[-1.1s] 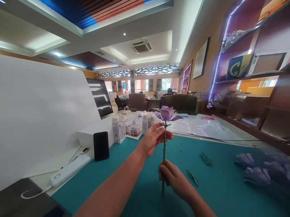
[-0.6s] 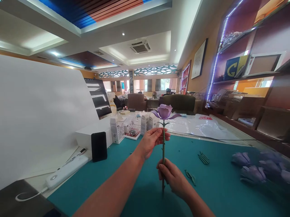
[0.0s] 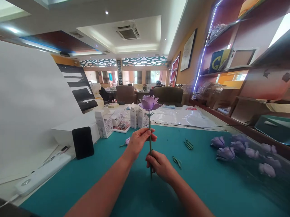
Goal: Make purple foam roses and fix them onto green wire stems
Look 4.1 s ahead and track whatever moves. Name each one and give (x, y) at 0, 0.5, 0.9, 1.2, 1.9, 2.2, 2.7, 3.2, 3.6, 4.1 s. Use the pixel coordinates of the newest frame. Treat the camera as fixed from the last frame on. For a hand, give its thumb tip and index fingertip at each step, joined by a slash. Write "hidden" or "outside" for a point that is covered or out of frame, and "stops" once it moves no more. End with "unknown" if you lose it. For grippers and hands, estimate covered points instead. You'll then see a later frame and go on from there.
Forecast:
purple foam rose on green stem: (150, 125) (149, 128) (151, 131) (149, 130) (150, 134) (149, 135) (150, 136) (151, 136) (151, 135) (149, 133)
small green leaf sprig: (179, 162) (179, 162) (179, 162) (179, 162) (179, 162) (179, 162) (179, 162) (179, 162) (169, 152) (169, 148)
left hand: (152, 131)/(155, 132) (148, 138)/(151, 138) (146, 139)/(151, 143) (146, 139)/(149, 142) (146, 143)/(150, 144) (146, 144)/(150, 145) unknown
right hand: (148, 157)/(149, 163) (173, 139)/(170, 141) (177, 131)/(176, 130) (169, 135)/(169, 137) (171, 158)/(168, 151) (166, 188)/(170, 155) (161, 155)/(163, 145) (167, 146)/(164, 146) (172, 152)/(170, 150) (169, 148)/(169, 150)

